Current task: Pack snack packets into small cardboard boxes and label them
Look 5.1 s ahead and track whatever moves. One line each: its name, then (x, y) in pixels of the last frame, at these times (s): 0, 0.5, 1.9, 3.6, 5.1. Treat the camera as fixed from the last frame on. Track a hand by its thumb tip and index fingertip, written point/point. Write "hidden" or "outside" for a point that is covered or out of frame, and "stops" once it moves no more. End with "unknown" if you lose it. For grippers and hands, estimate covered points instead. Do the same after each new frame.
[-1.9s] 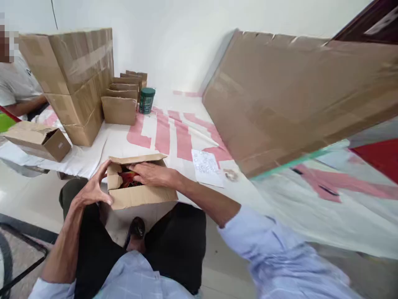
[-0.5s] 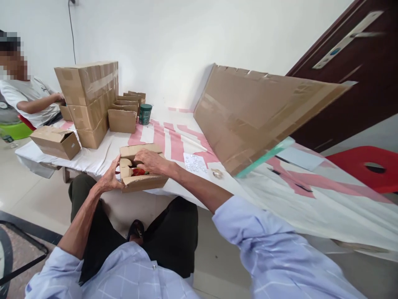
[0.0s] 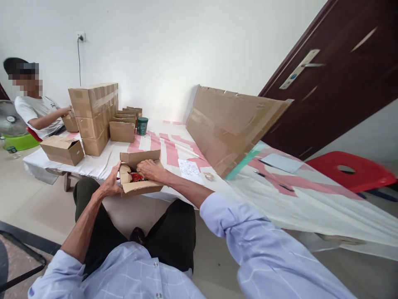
open small cardboard box: (141, 174) (139, 168) (139, 168) (124, 138) (133, 129)
red snack packet: (137, 177) (145, 145) (123, 144) hidden hidden
left hand: (126, 192)/(122, 160) (123, 170)/(120, 148) (118, 148)/(114, 149) (113, 149)/(111, 143) (134, 148)/(132, 144)
right hand: (140, 171)/(140, 173) (154, 132)/(151, 135) (132, 142)/(134, 145) (161, 148)/(161, 149) (185, 182)/(184, 180)

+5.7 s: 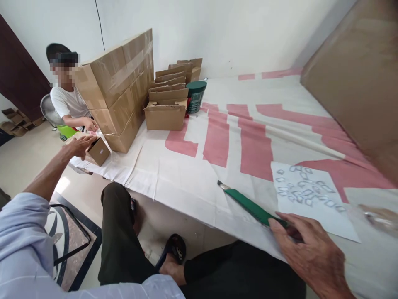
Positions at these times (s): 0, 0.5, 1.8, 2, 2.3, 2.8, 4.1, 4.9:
small taped cardboard box with labels: (93, 149) (97, 154) (153, 164) (153, 165) (153, 165) (154, 165) (150, 167) (151, 167)
small white sticker label: (101, 151) (109, 153) (175, 173) (175, 174) (176, 174) (177, 176) (180, 180) (180, 181)
left hand: (90, 161)/(98, 137) (99, 159)/(111, 140) (156, 183)/(180, 148) (155, 182)/(181, 148) (158, 184)/(183, 148) (160, 187)/(183, 152) (163, 189)/(190, 165) (162, 189)/(190, 165)
right hand: (272, 220)/(274, 216) (271, 219)/(273, 215) (182, 180)/(176, 170) (182, 181)/(175, 171) (183, 181)/(177, 173) (186, 182)/(180, 179) (190, 184)/(183, 183) (190, 184)/(184, 184)

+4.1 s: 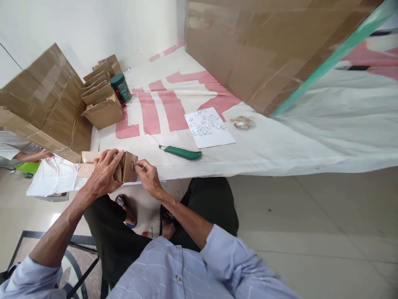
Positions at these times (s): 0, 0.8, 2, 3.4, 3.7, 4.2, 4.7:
small white sticker label: (133, 166) (134, 167) (133, 165) (133, 165) (137, 164) (220, 120) (217, 122)
right hand: (135, 166)/(133, 167) (135, 166)/(134, 168) (133, 165)/(134, 167) (134, 165)/(136, 168) (142, 163)/(142, 166) (218, 125)/(218, 128) (219, 124)/(215, 127)

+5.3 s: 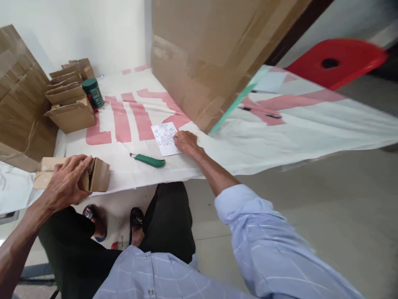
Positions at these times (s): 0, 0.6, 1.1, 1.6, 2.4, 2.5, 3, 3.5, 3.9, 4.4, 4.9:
small taped cardboard box with labels: (75, 174) (80, 180) (82, 186) (104, 194) (86, 224) (86, 231) (91, 225) (94, 224) (95, 225) stops
small white sticker label: hidden hidden hidden (87, 206) (93, 226) (94, 233) (100, 231) (101, 231) (103, 233) (105, 234) (106, 235)
left hand: (89, 187)/(92, 159) (55, 188)/(44, 150) (67, 204)/(68, 180) (91, 235)/(66, 189) (103, 239)/(71, 215) (104, 239)/(74, 215) (107, 240)/(80, 215) (107, 240)/(82, 214) (109, 240)/(84, 215) stops
right hand: (176, 140)/(173, 141) (153, 141)/(154, 140) (103, 191)/(103, 156) (137, 189)/(127, 162) (103, 226)/(92, 218) (95, 234)/(87, 231) (102, 229)/(102, 231) (104, 228)/(103, 232) (105, 228)/(104, 233) (109, 227)/(105, 235) (110, 228)/(108, 236)

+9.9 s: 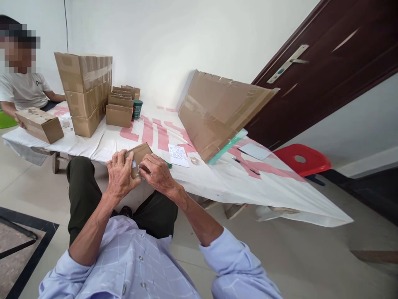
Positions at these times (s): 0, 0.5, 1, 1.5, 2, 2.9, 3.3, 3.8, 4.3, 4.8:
right hand: (141, 167)/(140, 171) (140, 168)/(139, 172) (140, 169)/(139, 173) (140, 171)/(139, 171) (141, 171)/(140, 171) (138, 162)/(131, 162) (135, 164)/(130, 166) stops

